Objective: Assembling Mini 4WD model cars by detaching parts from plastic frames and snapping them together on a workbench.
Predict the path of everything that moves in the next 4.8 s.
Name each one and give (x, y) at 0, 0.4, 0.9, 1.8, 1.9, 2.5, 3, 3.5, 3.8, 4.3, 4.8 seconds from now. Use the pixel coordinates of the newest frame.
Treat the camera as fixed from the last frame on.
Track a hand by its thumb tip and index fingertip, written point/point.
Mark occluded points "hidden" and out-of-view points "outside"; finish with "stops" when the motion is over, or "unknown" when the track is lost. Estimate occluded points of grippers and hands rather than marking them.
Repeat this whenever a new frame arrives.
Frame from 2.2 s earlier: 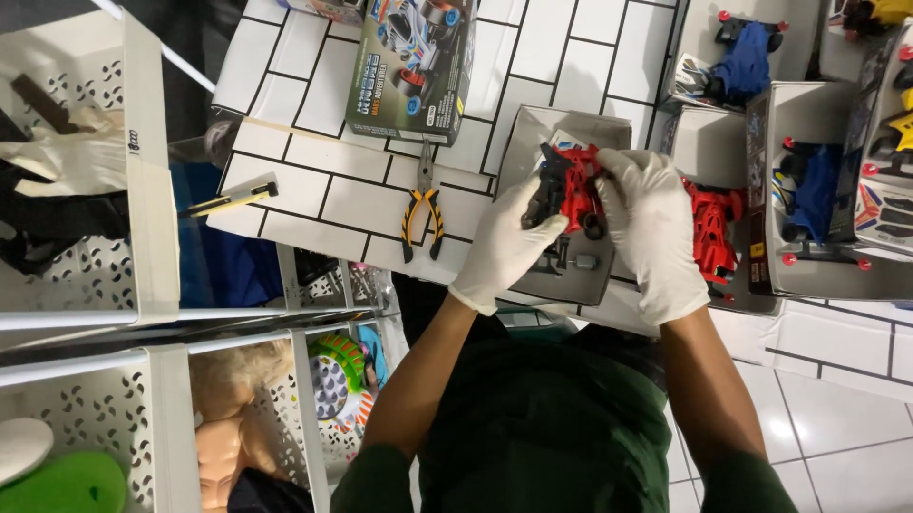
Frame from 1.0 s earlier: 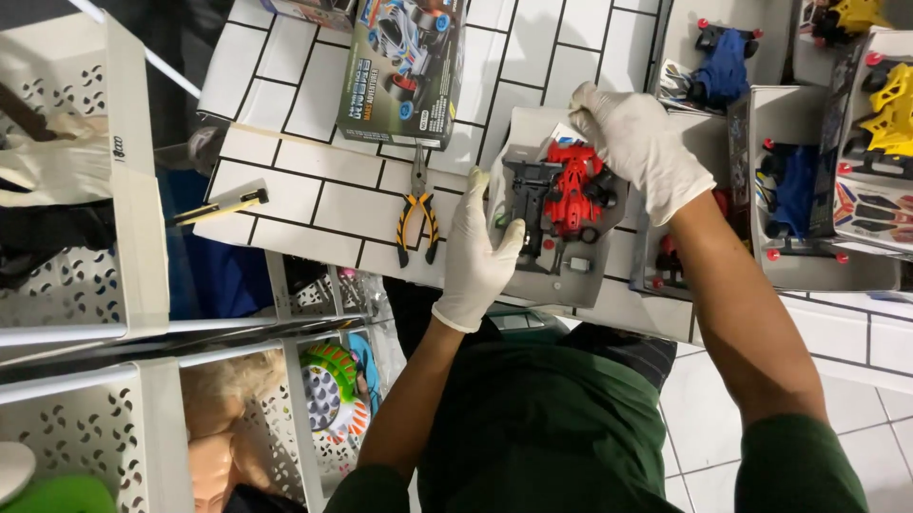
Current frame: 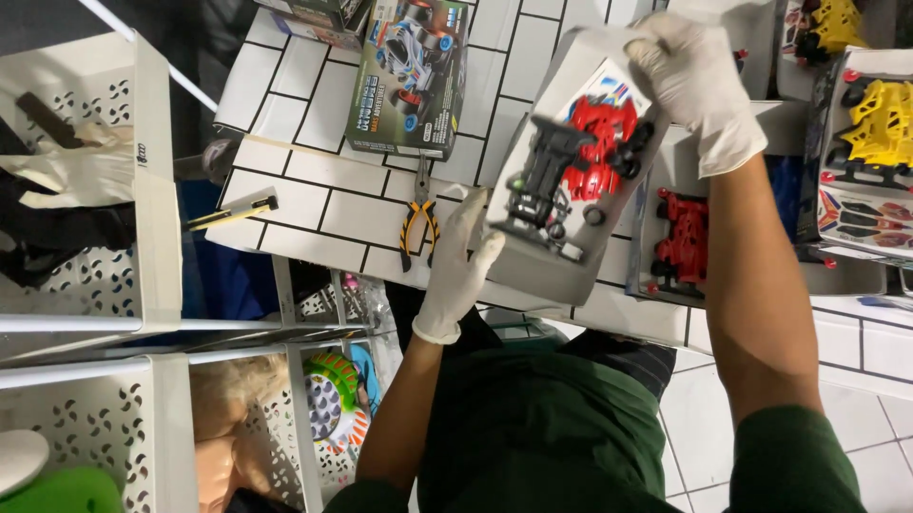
grey cardboard box tray: (573, 168) (540, 186) (518, 249) hidden hidden hidden hidden hidden hidden hidden hidden
box lid with blue car artwork: (592, 157) (555, 161) (576, 114) (551, 171) (550, 171) (555, 173) (545, 174) (545, 172) (510, 118) (410, 65) (407, 72)
red car body shell: (601, 145) (564, 175) (538, 246) hidden hidden hidden hidden hidden hidden hidden hidden
black chassis of red car: (544, 178) (505, 199) (475, 265) hidden hidden hidden hidden hidden hidden hidden hidden
open cardboard kit box with sticker sheet: (867, 154) (867, 154) (867, 154) (867, 154) (867, 154) (867, 154) (867, 154) (867, 154) (867, 154) (867, 154) outside
yellow car body shell: (882, 125) (882, 125) (882, 125) (882, 125) (882, 125) (882, 125) (882, 125) (882, 125) (882, 125) (882, 125) (901, 103)
left hand: (498, 234)/(486, 190) (465, 248)/(457, 206) (437, 310)/(430, 260) (503, 233)/(485, 195) (499, 233)/(482, 201) (530, 264)/(537, 199) (531, 247)/(550, 214) (525, 239)/(496, 182) (494, 200)/(460, 147) (378, 134)/(359, 93) (474, 178)/(469, 144)
right hand: (631, 43)/(628, 53) (603, 72)/(612, 103) (617, 60)/(633, 58) (537, 254)/(534, 217) (536, 258)/(534, 228) (583, 280)/(640, 206) (570, 263)/(600, 221) (562, 256)/(596, 212) (548, 217)/(579, 166) (666, 265)/(674, 239) (882, 220)/(895, 209)

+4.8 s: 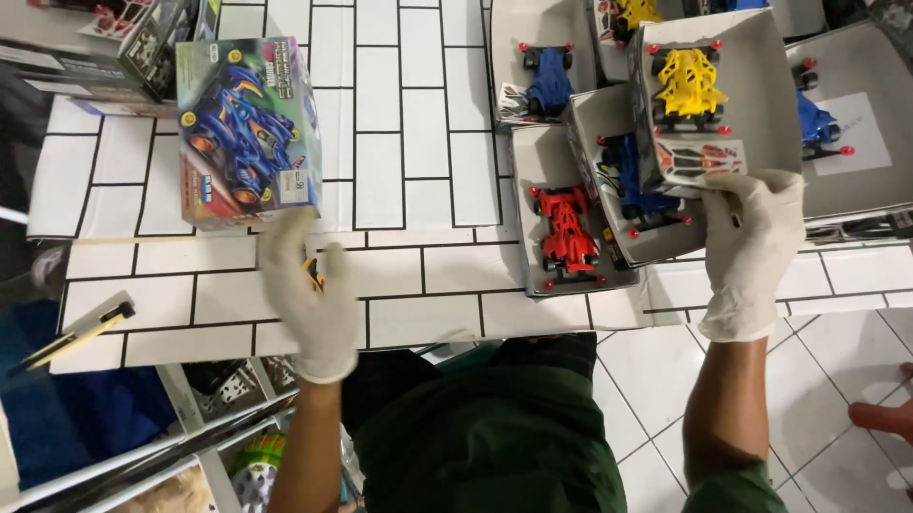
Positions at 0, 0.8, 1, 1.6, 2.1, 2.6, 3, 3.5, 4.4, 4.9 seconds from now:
open cardboard kit box with sticker sheet: (718, 105) (417, 255) (421, 240) (414, 243) (405, 248) stops
yellow car body shell: (689, 86) (396, 236) (402, 227) (397, 241) (400, 231) (373, 241) (379, 236) (360, 226) (363, 228) (402, 283)
black chassis of yellow car: (689, 121) (404, 272) (418, 263) (398, 259) (390, 253) (362, 250) (371, 244) (349, 236) (350, 239) (378, 283)
left hand: (326, 242)/(307, 211) (375, 290)/(346, 256) (389, 282)/(362, 251) (363, 286)/(339, 245) (350, 278)/(341, 257) (373, 249)/(360, 235) (385, 245)/(365, 228) (371, 234)/(320, 206) (374, 230)/(305, 208) (413, 297)/(386, 262)
right hand: (708, 185)/(713, 175) (466, 361)/(456, 345) (467, 311)/(466, 282) (428, 275)/(423, 262) (424, 245)/(429, 234) (440, 279)/(447, 266) (442, 266)/(454, 264) (454, 268)/(449, 247) (433, 286)/(431, 275) (415, 221)/(421, 230)

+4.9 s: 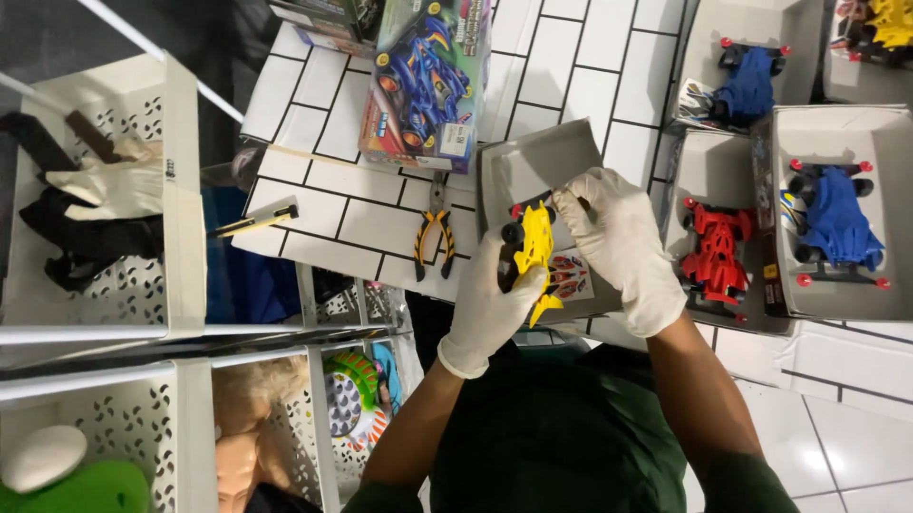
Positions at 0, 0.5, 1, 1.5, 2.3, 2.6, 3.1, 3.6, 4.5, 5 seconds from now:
yellow car body shell: (535, 254) (538, 250) (547, 245) (541, 238) (507, 215) (511, 219) (502, 217) (518, 217) (548, 237) (553, 221)
black chassis of yellow car: (519, 245) (520, 246) (534, 246) (528, 238) (501, 226) (504, 227) (497, 223) (509, 219) (494, 222) (528, 230)
small red guide roller: hidden hidden (564, 208) (583, 204) (559, 221) (559, 221) (559, 221) (559, 221) hidden hidden
left hand: (543, 269)/(526, 229) (540, 270)/(527, 230) (550, 270)/(530, 231) (545, 263)/(524, 230) (502, 212)/(469, 187) (509, 219)/(470, 189) (511, 222)/(467, 195) (525, 233)/(500, 201) (490, 217)/(473, 183) (509, 242)/(505, 204)
right hand: (564, 197)/(568, 207) (570, 208)/(578, 198) (564, 205)/(570, 211) (577, 212)/(587, 203) (540, 264)/(557, 252) (548, 259)/(562, 257) (571, 257)/(577, 221) (553, 268)/(561, 274) (557, 296)/(566, 236) (527, 261)/(542, 245)

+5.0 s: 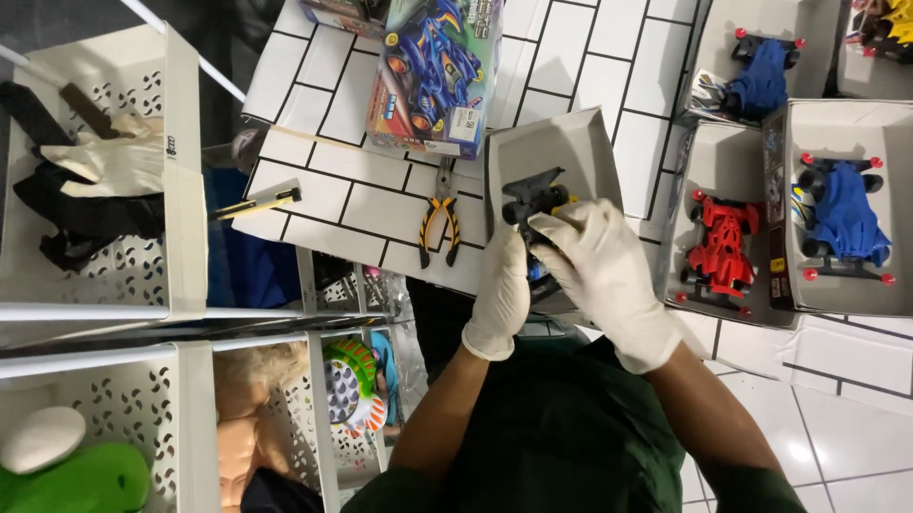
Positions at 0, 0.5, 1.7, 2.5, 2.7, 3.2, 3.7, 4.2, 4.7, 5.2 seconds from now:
black chassis of yellow car: (536, 217) (530, 230) (491, 197) (556, 190) (526, 229) (548, 186) (553, 175) (527, 184) stops
small black wheel with tire: hidden hidden hidden hidden hidden (647, 223) (636, 210) (601, 220) (586, 229) (600, 224)
small silver and blue motor: (538, 271) (534, 272) (522, 242) (576, 236) hidden hidden hidden hidden hidden (529, 218)
left hand: (518, 228)/(513, 190) (513, 247)/(515, 218) (512, 237)/(513, 223) (525, 253)/(534, 231) (543, 237)/(531, 228) (548, 219)/(526, 224) (557, 204)/(535, 216) (572, 232)/(565, 220) (583, 242)/(574, 230) (589, 243)/(589, 240)
right hand: (534, 248)/(550, 233) (557, 245)/(560, 236) (685, 194)/(663, 195) (587, 229)/(588, 239) (575, 230)/(578, 218) (611, 222)/(625, 219) (623, 213)/(623, 201) (607, 227)/(614, 216) (586, 233)/(596, 220) (618, 223)/(603, 220)

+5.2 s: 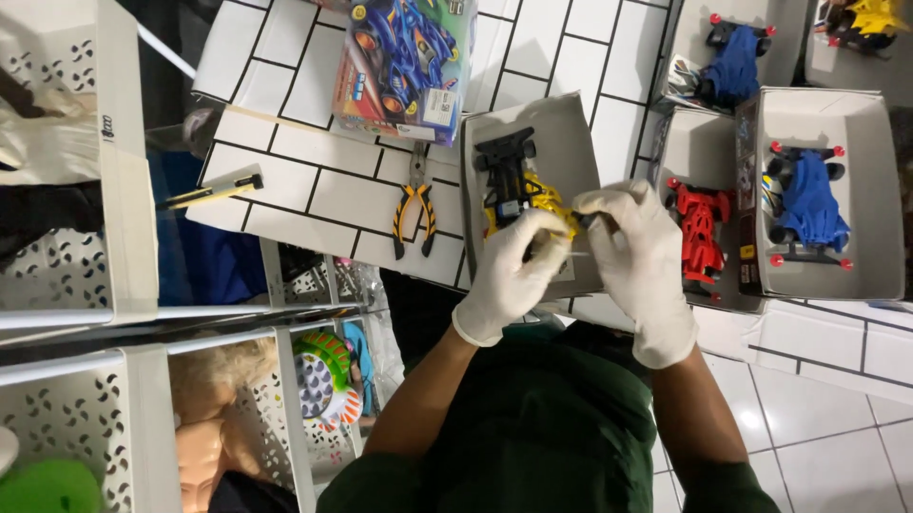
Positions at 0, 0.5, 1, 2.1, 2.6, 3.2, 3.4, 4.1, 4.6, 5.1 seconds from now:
black chassis of yellow car: (506, 174) (506, 174) (506, 174) (506, 174) (506, 174) (506, 174) (506, 174) (532, 168) (508, 148) (518, 172)
small black wheel with tire: (585, 218) (559, 180) stops
small black wheel: hidden hidden hidden (557, 239) (573, 230) (582, 209) stops
small silver and blue motor: (508, 209) (508, 209) (508, 209) (508, 209) (508, 209) (508, 209) (508, 209) (518, 197) (524, 188) (547, 205)
left hand: (569, 235)/(569, 232) (530, 227)/(539, 205) (544, 236)/(542, 234) (559, 242)/(544, 234) (569, 231)/(558, 229) (509, 215)/(499, 206) (518, 240)/(481, 215) (498, 203)/(492, 190) (512, 181)/(487, 153) (541, 192)/(510, 172)
right hand: (597, 214)/(583, 211) (540, 250)/(542, 219) (544, 257)/(548, 264) (561, 241)/(563, 233) (576, 229)/(587, 232) (613, 206)/(592, 204) (592, 216)/(579, 208) (566, 196)/(575, 197) (570, 233)/(581, 192) (534, 223)/(565, 180)

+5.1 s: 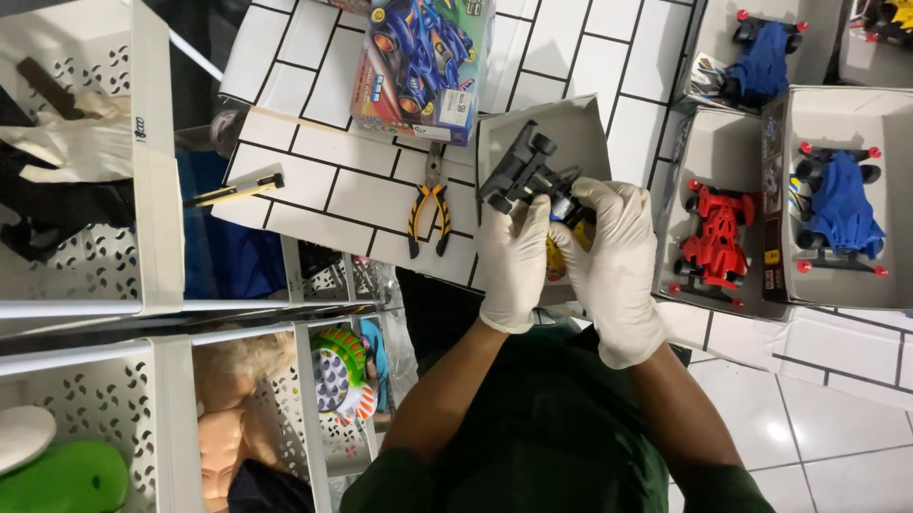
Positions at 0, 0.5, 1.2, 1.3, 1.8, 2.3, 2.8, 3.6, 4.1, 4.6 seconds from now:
black chassis of yellow car: (532, 177) (532, 177) (560, 190) (538, 165) (536, 150) (555, 160) (566, 168) (548, 166) (531, 178) (531, 178)
small silver and blue motor: (562, 209) (568, 219) (625, 225) (626, 219) hidden hidden hidden hidden (593, 216) hidden
left hand: (555, 197)/(525, 176) (546, 196)/(525, 176) (540, 202)/(527, 175) (529, 186)/(523, 172) (547, 174)/(536, 164) (542, 183)/(538, 169) (548, 187)/(545, 153) (554, 179)/(533, 165) (559, 225)/(552, 191) (400, 222)/(419, 205)
right hand: (549, 227)/(580, 185) (550, 231)/(575, 210) (597, 239)/(638, 226) (599, 224)/(640, 216) (572, 207)/(575, 202) (560, 213)/(579, 226) (593, 210)/(600, 204) (615, 212)/(635, 221) (589, 220)/(597, 172) (528, 246)/(530, 191)

